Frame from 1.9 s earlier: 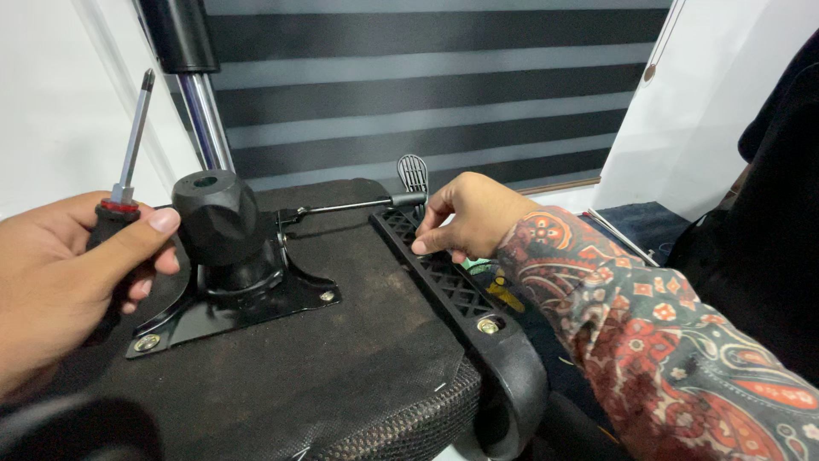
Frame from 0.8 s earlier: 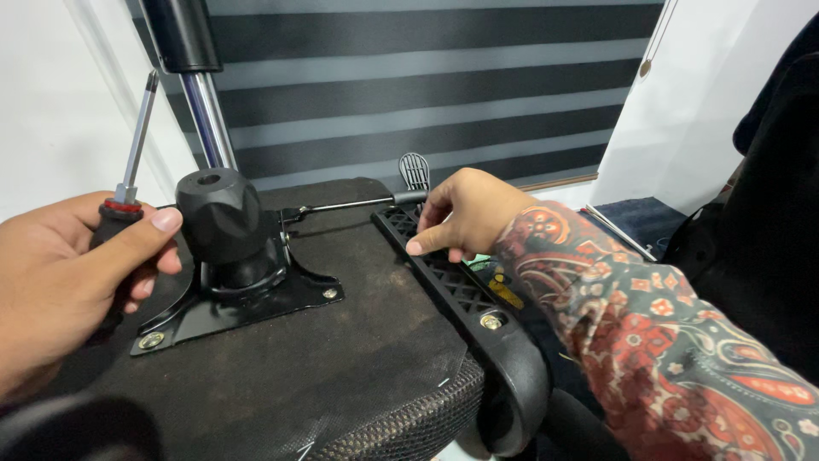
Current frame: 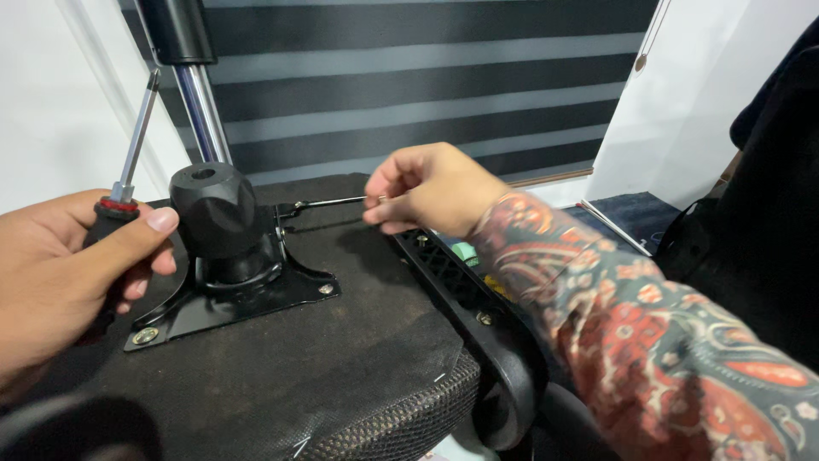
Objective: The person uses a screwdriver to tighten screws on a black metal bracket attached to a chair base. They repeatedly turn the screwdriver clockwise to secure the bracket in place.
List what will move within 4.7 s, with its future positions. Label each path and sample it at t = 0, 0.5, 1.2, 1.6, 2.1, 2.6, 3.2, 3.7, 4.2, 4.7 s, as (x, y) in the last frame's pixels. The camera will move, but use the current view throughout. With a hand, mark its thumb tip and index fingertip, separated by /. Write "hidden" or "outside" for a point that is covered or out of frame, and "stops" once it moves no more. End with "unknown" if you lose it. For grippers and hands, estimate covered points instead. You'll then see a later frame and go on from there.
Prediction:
red and black screwdriver: (118, 209) (75, 197) hidden hidden outside outside outside outside outside outside
small brass screw: (383, 200) (354, 204) (311, 209) (130, 214) hidden hidden hidden hidden hidden outside
left hand: (163, 219)/(171, 241) (127, 201)/(127, 238) (25, 222)/(42, 227) (19, 269)/(30, 267) outside outside outside outside outside outside
right hand: (369, 211)/(368, 200) (317, 250)/(322, 245) (314, 205)/(324, 215) (132, 236)/(124, 209) outside outside outside outside outside outside

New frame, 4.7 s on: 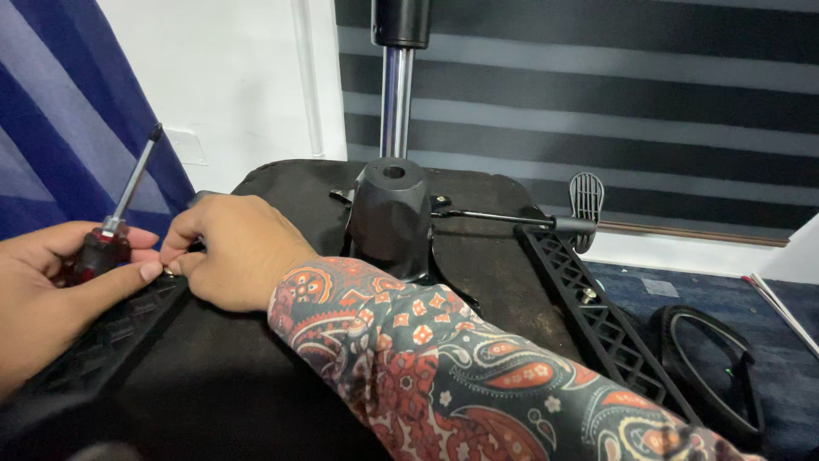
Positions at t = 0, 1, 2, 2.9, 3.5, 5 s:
red and black screwdriver: (108, 238) (130, 235) (260, 128) (637, 45) (573, 187) (553, 191)
yellow rubber band: hidden hidden hidden hidden (506, 258) (489, 275)
left hand: (152, 267)/(149, 243) (157, 268)/(166, 239) (250, 127)/(256, 143) (457, 203)/(454, 202) (544, 284)/(533, 283) (528, 289)/(526, 285)
right hand: (177, 264)/(170, 259) (184, 268)/(184, 265) (256, 188)/(291, 190) (673, 85)/(684, 43) (599, 98)/(579, 89) (600, 47)/(549, 99)

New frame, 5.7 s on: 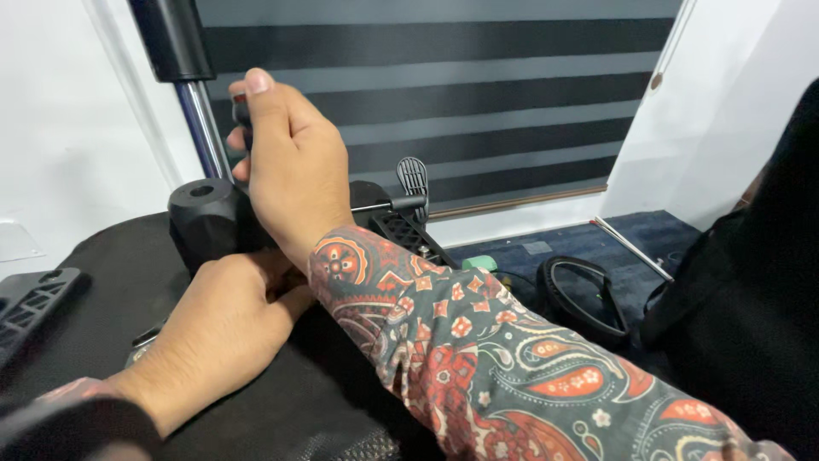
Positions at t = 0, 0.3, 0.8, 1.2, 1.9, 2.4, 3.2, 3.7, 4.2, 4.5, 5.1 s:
red and black screwdriver: (256, 160) (277, 158) (283, 146) (301, 193) (302, 175) (303, 177) (309, 186) (313, 179) (286, 181) (275, 181) (287, 178)
yellow rubber band: hidden hidden hidden (280, 275) (270, 281) (270, 279) (274, 280) (268, 278) (257, 279) (263, 276) (265, 277)
left hand: (311, 288)/(307, 275) (313, 290)/(320, 279) (315, 274)/(326, 257) (323, 275)/(327, 269) (311, 278)/(324, 254) (320, 272)/(321, 253) (322, 291)/(322, 275) (314, 297)/(312, 287) (311, 287)/(319, 273) (301, 292)/(303, 289) (306, 279)/(308, 282)
right hand: (260, 84)/(230, 112) (292, 77)/(248, 126) (293, 65)/(278, 142) (283, 66)/(267, 140) (268, 155)/(283, 141) (269, 176)/(288, 140) (272, 182)/(293, 162) (272, 166)/(288, 157) (242, 180)/(264, 177) (257, 194)/(271, 149) (275, 172)/(284, 144)

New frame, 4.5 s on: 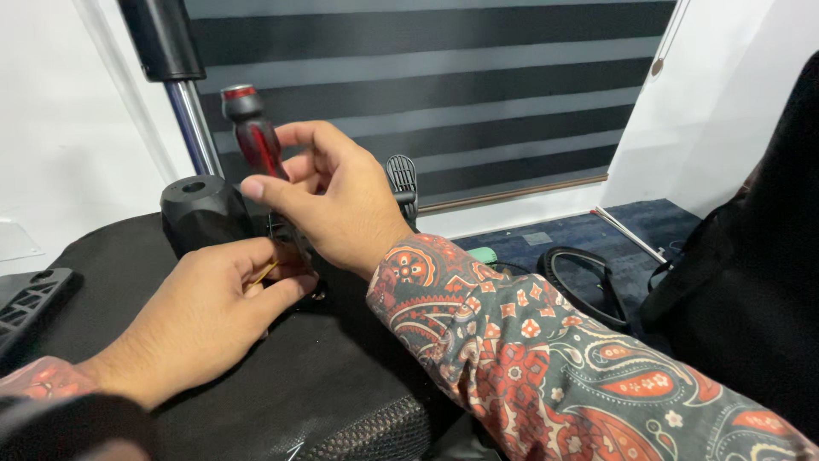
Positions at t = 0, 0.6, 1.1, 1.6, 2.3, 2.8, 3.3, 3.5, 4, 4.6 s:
red and black screwdriver: (273, 177) (285, 173) (275, 178) (290, 176) (297, 177) (291, 186) (284, 183) (284, 181) (279, 188) (270, 187)
yellow rubber band: (262, 273) (264, 275) (261, 275) (266, 273) (251, 202) (273, 266) (261, 275) (262, 273) (255, 273) (251, 273)
left hand: (301, 289)/(304, 286) (306, 276)/(309, 279) (307, 274)/(310, 268) (309, 272)/(309, 262) (274, 239)/(268, 211) (311, 266)/(311, 277) (309, 263)/(313, 259) (305, 266)/(310, 266) (302, 266)/(294, 266) (295, 267)/(285, 265)
right hand: (254, 190)/(268, 143) (271, 167)/(282, 138) (254, 177)/(269, 151) (270, 172)/(276, 156) (276, 177)/(286, 156) (295, 162)/(285, 129) (260, 191)/(268, 187) (261, 197)/(274, 196) (242, 218)/(293, 186) (245, 213)/(279, 181)

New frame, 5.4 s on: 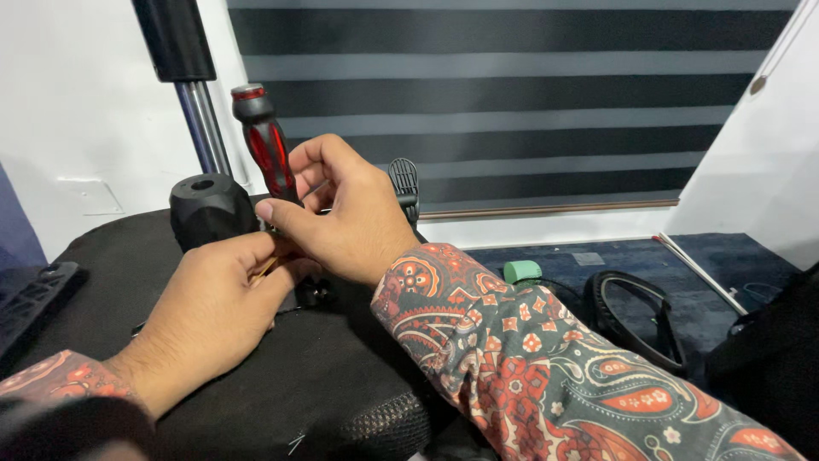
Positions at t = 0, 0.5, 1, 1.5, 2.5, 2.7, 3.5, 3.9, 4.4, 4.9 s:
yellow rubber band: (262, 266) (262, 268) (262, 267) (266, 264) hidden hidden hidden (265, 265) (263, 265) (234, 220)
left hand: (310, 266)/(311, 266) (305, 262)/(297, 271) (310, 264)/(304, 269) (304, 264)/(304, 270) (309, 259)/(310, 262) (311, 262)/(309, 272) (308, 260)/(296, 276) (310, 262)/(303, 262) (307, 261)/(301, 267) (288, 251)/(282, 241)
right hand: (264, 208)/(285, 170) (258, 215)/(278, 167) (261, 213)/(267, 166) (258, 216)/(264, 158) (265, 209)/(280, 164) (262, 219)/(289, 197) (269, 220)/(291, 209) (264, 210)/(283, 200) (267, 211)/(288, 196) (273, 213)/(294, 205)

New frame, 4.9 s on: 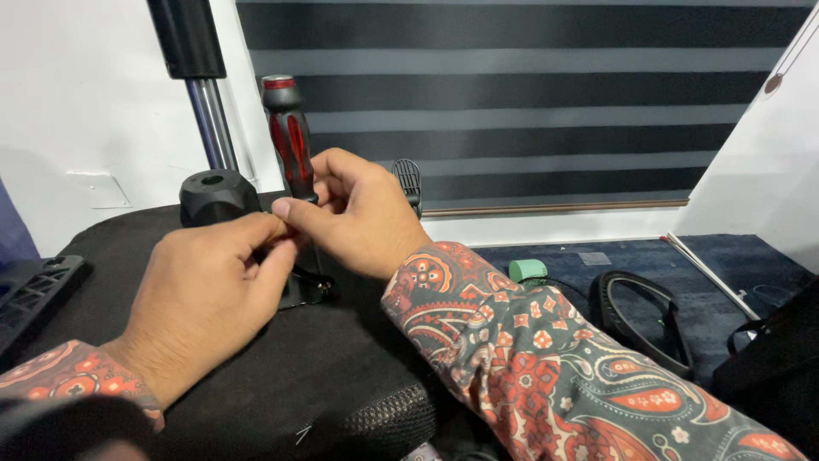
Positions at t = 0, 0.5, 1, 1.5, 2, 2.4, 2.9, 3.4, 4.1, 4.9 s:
red and black screwdriver: (299, 182) (323, 179) (327, 178) (322, 177) (322, 179) (321, 178) (323, 178) (324, 177) (307, 176) (329, 184)
yellow rubber band: (242, 215) (203, 150) (161, 140) (120, 130) (215, 175) (230, 207) (238, 204) (256, 263) (256, 263) hidden
left hand: (294, 247)/(288, 237) (281, 226)/(258, 144) (227, 195)/(238, 228) (128, 132)/(150, 119) (226, 203)/(188, 171) (251, 263)/(193, 189) (265, 244)/(203, 187) (240, 246)/(226, 187) (247, 219)/(207, 156) (322, 267)/(333, 267)
right hand: (280, 209)/(301, 201) (323, 191)/(307, 168) (304, 182)/(304, 174) (300, 183)/(299, 176) (300, 184)/(300, 180) (300, 184)/(299, 182) (299, 182)/(299, 184) (301, 183)/(300, 183) (287, 195)/(308, 189) (306, 192)/(311, 149)

